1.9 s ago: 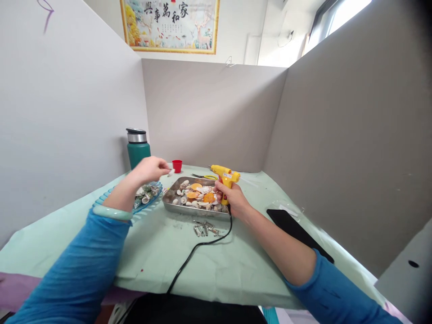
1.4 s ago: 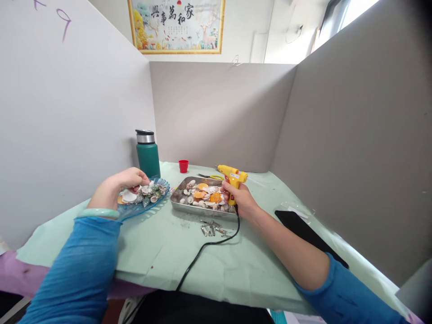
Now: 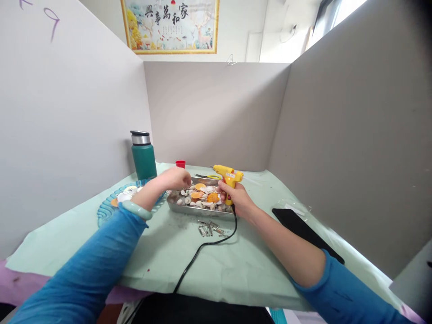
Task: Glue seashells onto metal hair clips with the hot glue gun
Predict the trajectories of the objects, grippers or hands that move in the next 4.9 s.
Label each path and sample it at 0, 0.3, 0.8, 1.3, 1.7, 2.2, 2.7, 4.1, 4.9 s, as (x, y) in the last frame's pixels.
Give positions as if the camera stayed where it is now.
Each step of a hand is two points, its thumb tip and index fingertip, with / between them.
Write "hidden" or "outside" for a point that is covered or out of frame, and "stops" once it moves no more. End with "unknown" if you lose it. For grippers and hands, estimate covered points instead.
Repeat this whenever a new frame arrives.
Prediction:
small grey-white seashell piece: hidden hidden hidden hidden hidden (193, 188) (193, 187) (215, 192) (212, 182)
left hand: (185, 187)/(188, 186) (188, 204)/(191, 198) (187, 209)/(188, 208) (187, 191)/(190, 192) (189, 202)/(189, 201) (197, 190)/(197, 189) (193, 190)/(197, 187) (217, 195)/(215, 192) (211, 181)/(209, 180)

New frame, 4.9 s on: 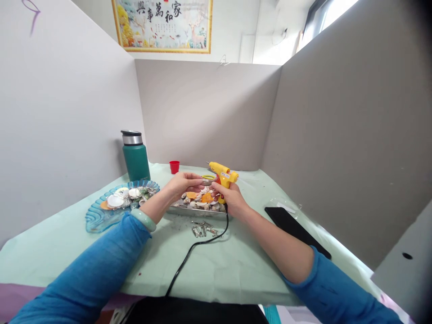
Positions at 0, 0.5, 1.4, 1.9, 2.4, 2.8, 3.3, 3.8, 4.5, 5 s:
yellow hot glue gun: (225, 176) (219, 178) stops
small grey-white seashell piece: (206, 183) (196, 173) stops
left hand: (205, 182)/(203, 180) (195, 173)/(192, 171) stops
right hand: (212, 183)/(215, 181) (209, 185)/(210, 188) (209, 186)/(208, 187) (208, 187)/(208, 188) (210, 185)/(209, 187) (214, 182)/(210, 193) (211, 185)/(208, 197) stops

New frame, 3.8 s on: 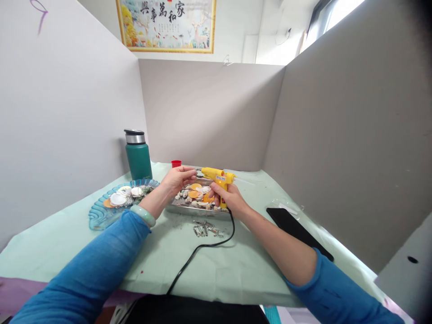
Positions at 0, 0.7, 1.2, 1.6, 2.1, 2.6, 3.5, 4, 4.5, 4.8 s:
small grey-white seashell piece: (198, 173) (198, 173) (198, 172) (198, 172) (198, 172) (198, 173) (198, 173) (198, 172) (192, 181) (189, 186)
left hand: (197, 172)/(194, 170) (196, 172)/(194, 170) (196, 172)/(194, 170) (196, 172)/(194, 170) (196, 173)/(195, 170) (196, 173)/(195, 170) (195, 172)/(194, 170) (195, 172)/(193, 170) (191, 196)/(191, 191) (195, 186)/(191, 183)
right hand: (213, 184)/(210, 196) (213, 183)/(210, 196) (212, 184)/(210, 197) (212, 184)/(210, 197) (213, 184)/(210, 196) (212, 185)/(210, 197) (213, 184)/(211, 196) (213, 183)/(211, 195) (215, 179)/(216, 191) (216, 180)/(216, 188)

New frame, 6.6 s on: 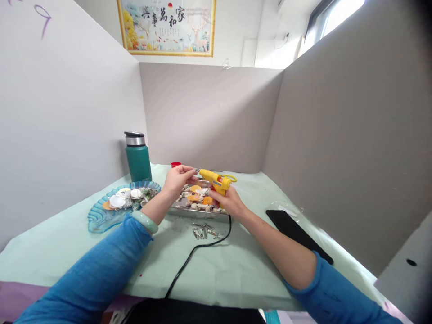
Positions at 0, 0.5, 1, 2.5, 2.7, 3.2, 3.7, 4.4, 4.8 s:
yellow hot glue gun: (218, 181) (218, 181) (218, 180) (227, 182) stops
small grey-white seashell piece: (197, 173) (197, 173) (198, 172) (215, 182) (215, 182) (216, 183) (215, 183) stops
left hand: (197, 171)/(194, 171) (197, 171)/(193, 170) (197, 170)/(194, 171) (210, 186)/(214, 188) (209, 187)/(214, 187) (207, 185)/(214, 184) (210, 186)/(216, 185) (215, 184)/(214, 181) (216, 183)/(217, 179)
right hand: (209, 191)/(210, 191) (209, 191)/(210, 191) (209, 191)/(210, 191) (220, 181)/(221, 181) (220, 181)/(220, 181) (219, 182)/(220, 181) (219, 183)/(220, 180) (215, 185)/(215, 181) (215, 184)/(216, 182)

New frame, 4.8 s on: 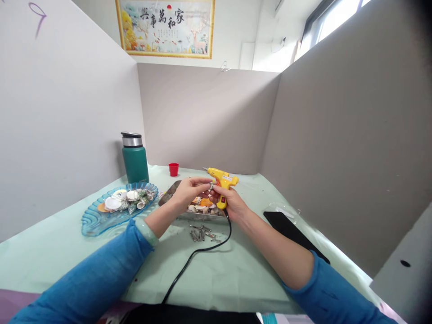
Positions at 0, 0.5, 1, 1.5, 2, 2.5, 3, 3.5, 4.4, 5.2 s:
left hand: (214, 185)/(215, 181) (210, 185)/(211, 182) (208, 187)/(210, 185) (206, 190)/(211, 186) (208, 188)/(208, 186) stops

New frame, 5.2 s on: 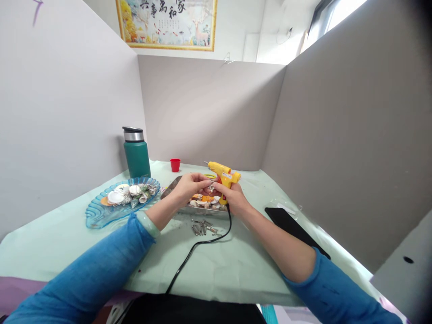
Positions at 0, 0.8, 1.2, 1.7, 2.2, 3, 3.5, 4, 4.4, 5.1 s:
small grey-white seashell piece: (211, 186) (211, 185) (210, 186) (211, 182) (209, 183) (198, 172) stops
left hand: (213, 182)/(210, 183) (212, 182)/(208, 182) (211, 182)/(208, 183) (210, 180)/(208, 180) (209, 180)/(209, 178) (195, 171)/(197, 170) stops
right hand: (214, 184)/(214, 181) (214, 184)/(215, 180) (213, 185)/(214, 181) (214, 183)/(216, 179) (212, 184)/(213, 181) (212, 185)/(211, 190) stops

